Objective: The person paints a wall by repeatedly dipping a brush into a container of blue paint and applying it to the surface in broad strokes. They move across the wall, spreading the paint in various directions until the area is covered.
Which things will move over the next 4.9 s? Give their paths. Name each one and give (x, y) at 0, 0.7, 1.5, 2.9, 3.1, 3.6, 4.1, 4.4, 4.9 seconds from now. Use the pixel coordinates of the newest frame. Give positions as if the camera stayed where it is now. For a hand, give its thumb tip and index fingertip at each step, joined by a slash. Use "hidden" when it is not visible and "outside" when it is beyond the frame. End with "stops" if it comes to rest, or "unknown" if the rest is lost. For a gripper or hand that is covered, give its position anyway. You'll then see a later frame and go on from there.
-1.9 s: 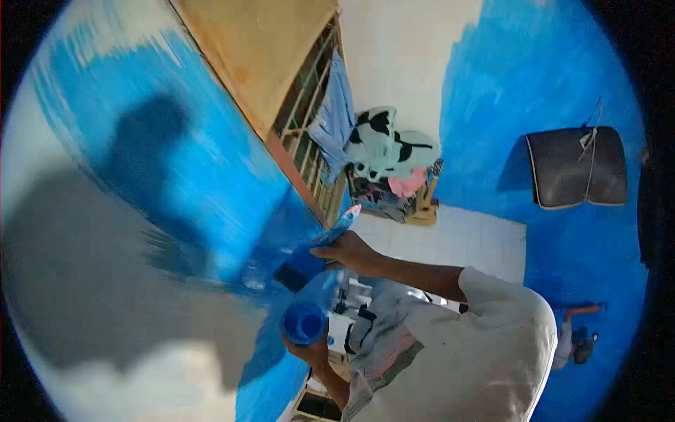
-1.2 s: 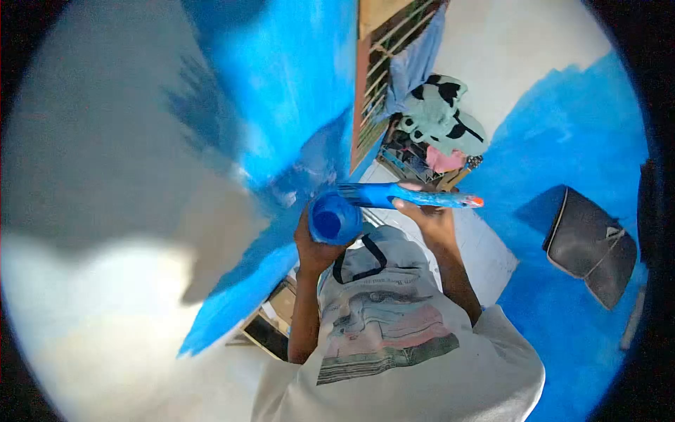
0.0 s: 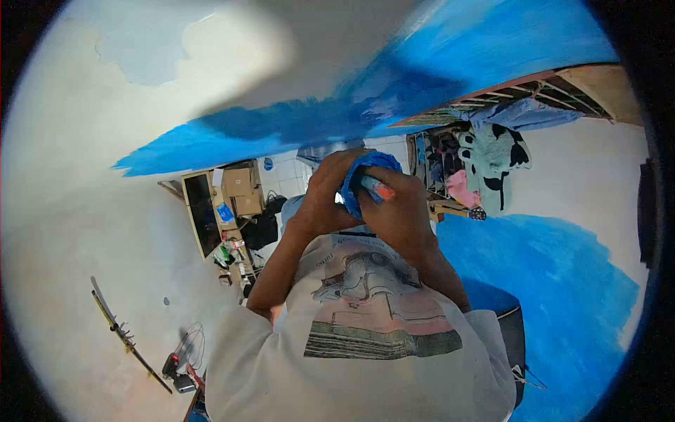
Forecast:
blue paint cup: (367, 181) (332, 165) (353, 187) (335, 109) (335, 78) (322, 109) (221, 177) (196, 192) (199, 187)
paintbrush with orange-tipped handle: (372, 186) (385, 164) (368, 185) (420, 106) (450, 49) hidden (347, 144) (343, 126) (353, 132)
left hand: (374, 213)/(367, 152) (348, 198)/(331, 132) (355, 219)/(365, 164) (357, 157)/(332, 74) (371, 131)/(332, 40) (356, 148)/(315, 79) (253, 191)/(200, 159) (222, 195)/(181, 183) (224, 190)/(183, 178)
right hand: (361, 191)/(365, 176) (407, 161)/(398, 156) (349, 189)/(358, 177) (403, 119)/(409, 91) (426, 59)/(431, 32) unknown

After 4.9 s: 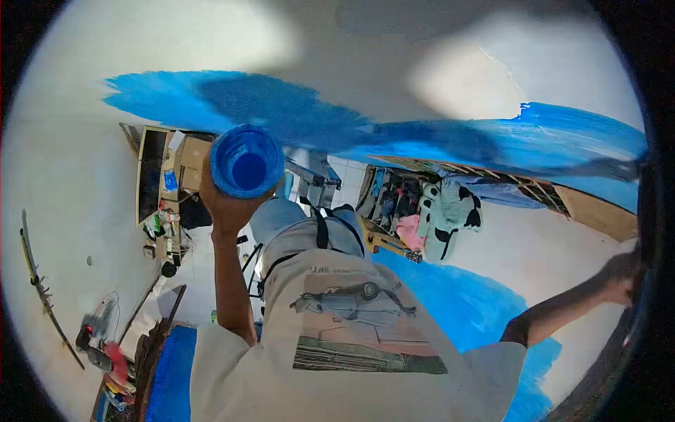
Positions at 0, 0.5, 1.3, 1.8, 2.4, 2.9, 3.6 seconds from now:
blue paint cup: (247, 161) (227, 185) (253, 196) (259, 171) (246, 216) (237, 181) (248, 185)
paintbrush with orange-tipped handle: (383, 162) (392, 172) (413, 153) (462, 190) (351, 150) hidden (401, 166)
left hand: (278, 178)/(230, 140) (254, 194)/(208, 169) (278, 211)/(239, 177) (286, 191)/(244, 150) (268, 222)/(230, 206) (265, 192)/(223, 168) (276, 197)/(231, 169)
right hand: (629, 263)/(638, 247) (404, 184)/(402, 183) (417, 156)/(414, 154) (449, 204)/(458, 206) (353, 157)/(350, 148) unknown

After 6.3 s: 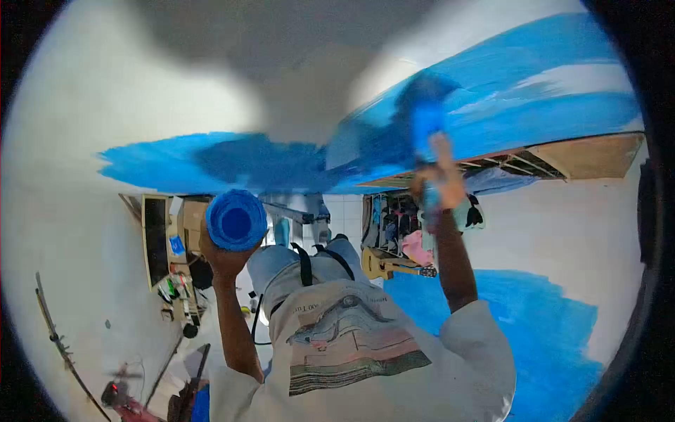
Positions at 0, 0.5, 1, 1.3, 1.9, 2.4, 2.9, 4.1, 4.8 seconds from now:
blue paint cup: (236, 219) (238, 212) (238, 209) (236, 219) (242, 216) (246, 212) (266, 204) (312, 182) (317, 189)
paintbrush with orange-tipped handle: (429, 148) (460, 163) (332, 191) (449, 178) (331, 183) (542, 158) (515, 192) (565, 194) (542, 169)
left hand: (262, 231)/(218, 202) (263, 223)/(216, 192) (265, 220)/(221, 190) (261, 227)/(220, 202) (267, 227)/(226, 198) (273, 223)/(230, 192) (293, 220)/(255, 181) (326, 207)/(310, 159) (333, 216)/(318, 165)
right hand: (431, 196)/(421, 171) (444, 184)/(441, 173) (332, 202)/(329, 197) (433, 184)/(438, 174) (331, 199)/(326, 195) (530, 170)/(532, 166) (504, 187)/(502, 213) (555, 182)/(547, 205) (540, 158)/(533, 180)

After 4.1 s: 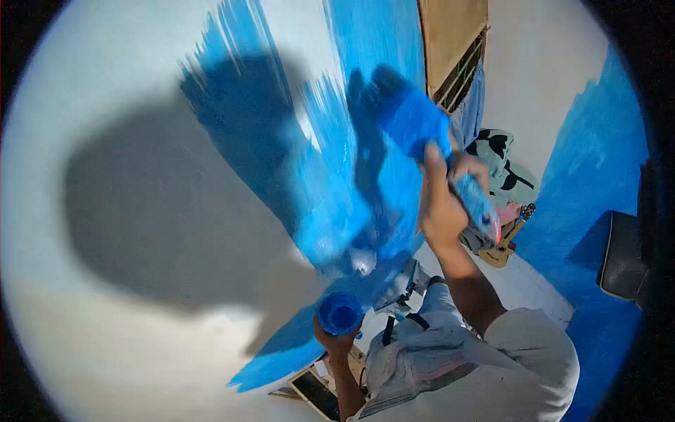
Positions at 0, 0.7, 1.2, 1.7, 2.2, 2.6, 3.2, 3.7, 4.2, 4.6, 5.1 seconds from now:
blue paint cup: (340, 313) (346, 314) (351, 316) (354, 319) (349, 319) (343, 322) (356, 322) (368, 294) (393, 272) (410, 259) (412, 250)
paintbrush with orange-tipped handle: (438, 148) (401, 171) (403, 168) (405, 108) (430, 78) (428, 186) (416, 205) outside (410, 201) (428, 187) (418, 185)
left hand: (361, 316)/(326, 304) (370, 318)/(334, 301) (373, 320)/(340, 304) (376, 323)/(342, 307) (369, 324)/(336, 310) (363, 323)/(331, 312) (371, 324)/(344, 311) (389, 295)/(354, 286) (414, 273)/(376, 265) (430, 258)/(391, 252) (432, 246)/(394, 245)
right hand: (418, 162)/(433, 188) (389, 170)/(405, 190) (389, 164)/(402, 184) (394, 102)/(413, 132) (413, 83)/(431, 115) (405, 179)/(423, 196) (407, 217)/(417, 223) outside (426, 220)/(414, 214) (437, 186)/(429, 176) (427, 170)/(409, 174)

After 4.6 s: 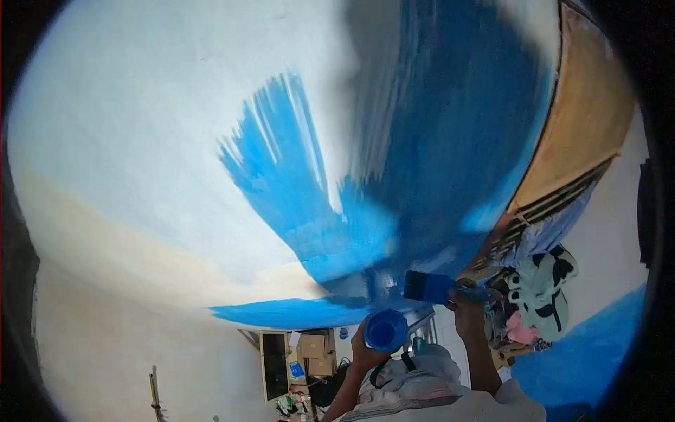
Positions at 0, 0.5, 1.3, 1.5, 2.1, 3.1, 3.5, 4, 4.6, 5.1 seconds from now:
blue paint cup: (385, 331) (387, 329) (384, 319) (380, 327) (383, 323) (389, 306) (391, 306) (400, 307) stops
paintbrush with orange-tipped handle: (446, 289) (437, 284) (391, 337) (389, 338) (395, 317) (429, 276) (432, 273) (424, 288) (425, 307) (437, 293)
left hand: (400, 342)/(377, 315) (405, 338)/(377, 316) (408, 330)/(373, 302) (404, 334)/(366, 308) (398, 330)/(362, 306) (414, 315)/(372, 286) (412, 314)/(374, 288) (414, 317)/(382, 291) (418, 324)/(388, 295) (416, 326)/(386, 295)
right hand: (452, 295)/(455, 280) (453, 279)/(439, 268) (397, 339)/(383, 329) (396, 340)/(379, 331) (391, 334)/(383, 321) (444, 265)/(441, 257) (446, 268)/(447, 251) (417, 292)/(418, 286) (420, 315)/(416, 305) (436, 299)/(436, 293)

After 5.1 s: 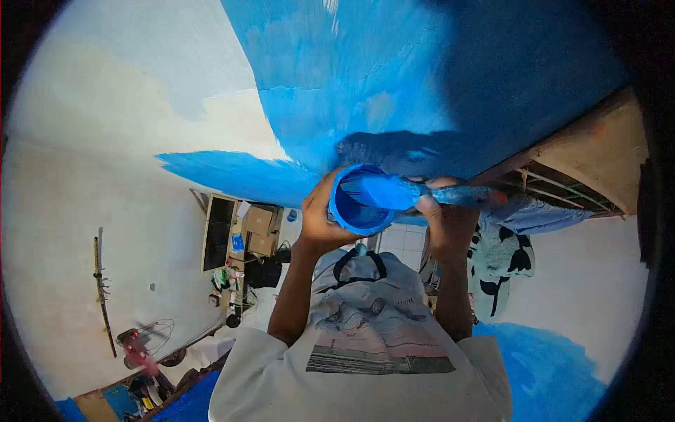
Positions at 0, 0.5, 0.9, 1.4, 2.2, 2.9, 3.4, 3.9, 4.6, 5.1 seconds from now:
blue paint cup: (363, 199) (366, 186) (374, 162) (371, 157) (389, 137) (406, 193) (381, 227) (346, 260) (334, 278) (323, 272)
paintbrush with orange-tipped handle: (420, 194) (437, 174) (457, 153) (478, 125) (513, 101) hidden hidden (464, 31) (433, 194) (464, 79)
left hand: (377, 226)/(353, 171) (388, 219)/(360, 158) (400, 200)/(372, 131) (405, 201)/(369, 119) (422, 188)/(384, 98) (427, 233)/(409, 170) (400, 259)/(381, 203) (362, 287)/(342, 240) (351, 309)/(336, 258) (344, 296)/(319, 250)
right hand: (416, 201)/(419, 193) (463, 181)/(466, 171) (481, 159)/(480, 141) (517, 126)/(508, 105) (558, 102)/(544, 79) unknown

